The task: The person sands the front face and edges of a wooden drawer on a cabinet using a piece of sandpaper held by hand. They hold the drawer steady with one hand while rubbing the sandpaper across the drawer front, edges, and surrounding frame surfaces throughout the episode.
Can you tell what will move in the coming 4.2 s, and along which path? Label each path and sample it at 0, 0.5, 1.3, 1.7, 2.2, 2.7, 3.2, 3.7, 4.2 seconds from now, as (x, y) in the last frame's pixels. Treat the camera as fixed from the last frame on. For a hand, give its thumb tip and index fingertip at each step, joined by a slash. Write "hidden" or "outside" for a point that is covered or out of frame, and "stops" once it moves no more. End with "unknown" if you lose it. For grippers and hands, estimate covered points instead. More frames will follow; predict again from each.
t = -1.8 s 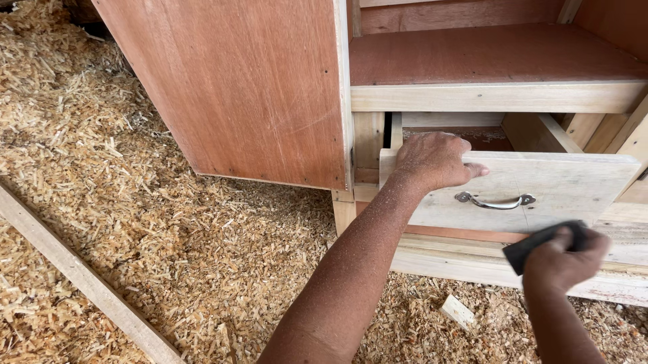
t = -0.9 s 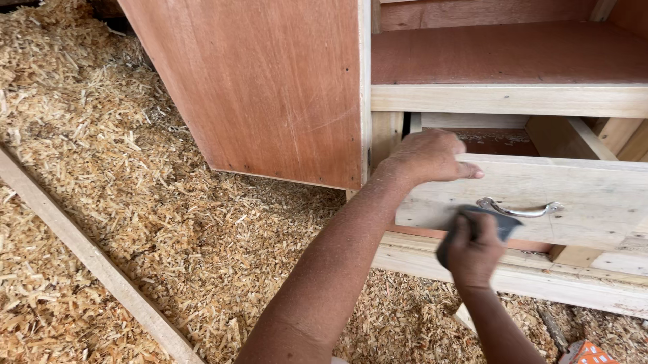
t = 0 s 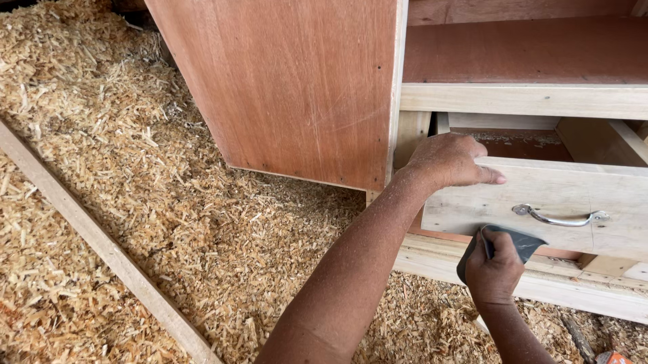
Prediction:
dark gray sandpaper sheet: (501, 248) (499, 232) (475, 215) (471, 220) (478, 198) (465, 220) (518, 214) (513, 203) (420, 197)
wooden drawer with metal handle: (557, 206) (556, 206) (555, 204) (555, 204) (556, 204) (557, 205) (548, 188) (541, 176) (519, 180)
left hand: (505, 188)/(468, 178) (503, 186)/(468, 177) (502, 158)/(482, 171) (502, 159)/(479, 171) (500, 155)/(490, 155) (493, 188)/(484, 164) (482, 162)/(477, 87) (403, 127)/(402, 77) (384, 129)/(405, 93)
right hand: (484, 224)/(488, 228) (479, 216)/(482, 219) (444, 211)/(441, 207) (439, 220)/(434, 216) (440, 197)/(438, 193) (436, 225)/(433, 219) (494, 203)/(500, 205) (494, 190)/(501, 189) (396, 188)/(399, 189)

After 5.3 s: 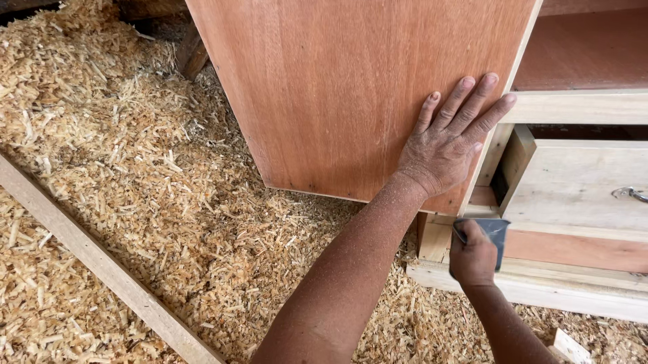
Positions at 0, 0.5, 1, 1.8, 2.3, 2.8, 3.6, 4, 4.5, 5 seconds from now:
dark gray sandpaper sheet: (486, 238) (490, 231) (494, 231) (503, 210) (506, 208) (524, 183) (448, 252) (449, 248) (448, 248) (509, 254)
right hand: (458, 227)/(462, 226) (459, 222)/(461, 220) (465, 222)/(469, 220) (465, 201)/(470, 198) (468, 196)/(471, 192) (484, 173)/(483, 175) (459, 227)/(460, 226) (463, 222)/(464, 216) (462, 223)/(459, 222) (536, 236)/(549, 235)

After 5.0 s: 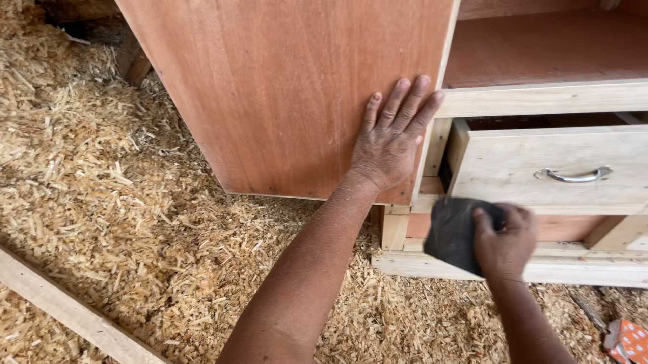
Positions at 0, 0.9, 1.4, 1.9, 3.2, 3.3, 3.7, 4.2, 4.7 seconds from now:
dark gray sandpaper sheet: (458, 234) (528, 130) (526, 182) (548, 150) (501, 106) (494, 109) (491, 108) (478, 123) (491, 122)
wooden drawer with metal handle: (567, 167) (560, 166) (572, 181) (583, 195) (577, 189) (561, 172) (531, 145) (521, 143) (560, 137)
left hand: (420, 131)/(437, 96) (512, 117)/(512, 89) (547, 116)/(524, 127) (556, 76)/(531, 94) (476, 42)/(465, 64) (468, 47)/(458, 67) (475, 47)/(464, 63) (470, 59)/(456, 75) (463, 71)/(458, 95)
right hand: (478, 215)/(488, 213) (539, 170)/(545, 172) (532, 194)/(535, 197) (538, 207)/(541, 213) (525, 200)/(533, 207) (513, 180)/(519, 184) (488, 149)/(497, 156) (492, 147)/(491, 150) (534, 121)/(494, 131)

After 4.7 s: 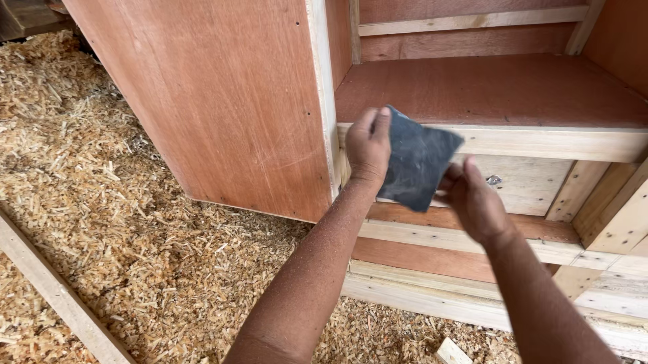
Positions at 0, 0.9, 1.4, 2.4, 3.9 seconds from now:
dark gray sandpaper sheet: (417, 159) (520, 140) (555, 146) (427, 150) (410, 170)
left hand: (388, 109)/(388, 130) (389, 127)/(393, 116) (345, 94)/(354, 67) (347, 102)/(359, 88) (346, 100)/(358, 91)
right hand: (450, 162)/(426, 167) (476, 164)/(486, 111) (517, 149)/(532, 121) (423, 173)/(392, 154) (392, 189)/(390, 156)

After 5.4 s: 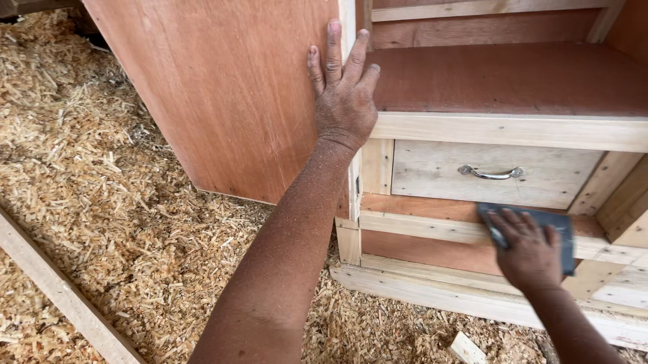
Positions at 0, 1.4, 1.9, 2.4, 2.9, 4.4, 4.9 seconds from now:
dark gray sandpaper sheet: (529, 236) (503, 214) (477, 212) (456, 213) (444, 209) (445, 198) (461, 200)
left hand: (364, 81)/(373, 77) (360, 81)/(371, 77) (358, 83)/(369, 80) (398, 164)/(423, 123) (437, 227)/(442, 208) (444, 214)/(458, 216) (459, 217)/(472, 222)
right hand: (493, 233)/(488, 207) (503, 224)/(499, 216) (466, 220)/(463, 214) (437, 217)/(433, 211) (440, 225)/(440, 218) (524, 205)/(525, 202) (524, 205)/(529, 205)

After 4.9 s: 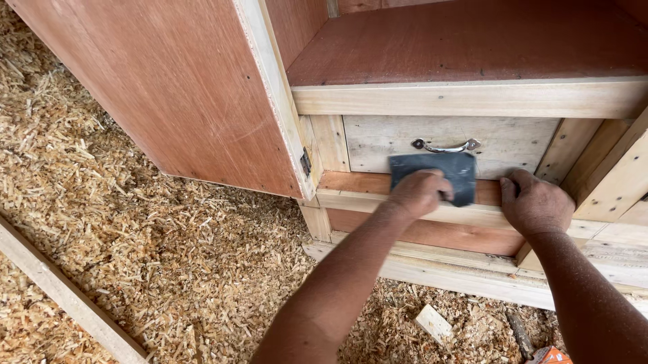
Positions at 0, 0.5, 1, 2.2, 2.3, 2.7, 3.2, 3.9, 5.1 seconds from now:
dark gray sandpaper sheet: (435, 176) (436, 176) (423, 176) (440, 176) (417, 175) (414, 173) (388, 172) (468, 177) (450, 175)
left hand: (433, 194)/(445, 200) (439, 195)/(450, 197) (428, 193)/(438, 196) (444, 198)/(459, 197) (423, 195)/(436, 194) (419, 193)/(431, 192) (393, 193)/(408, 191) (476, 195)/(488, 193) (449, 198)/(467, 198)
right hand: (503, 180)/(510, 179) (504, 175)/(511, 180) (497, 178)/(509, 184) (498, 174)/(508, 176) (497, 176)/(508, 178) (493, 174)/(503, 177) (529, 163)/(507, 171) (548, 152)/(508, 160) (540, 153)/(503, 167)

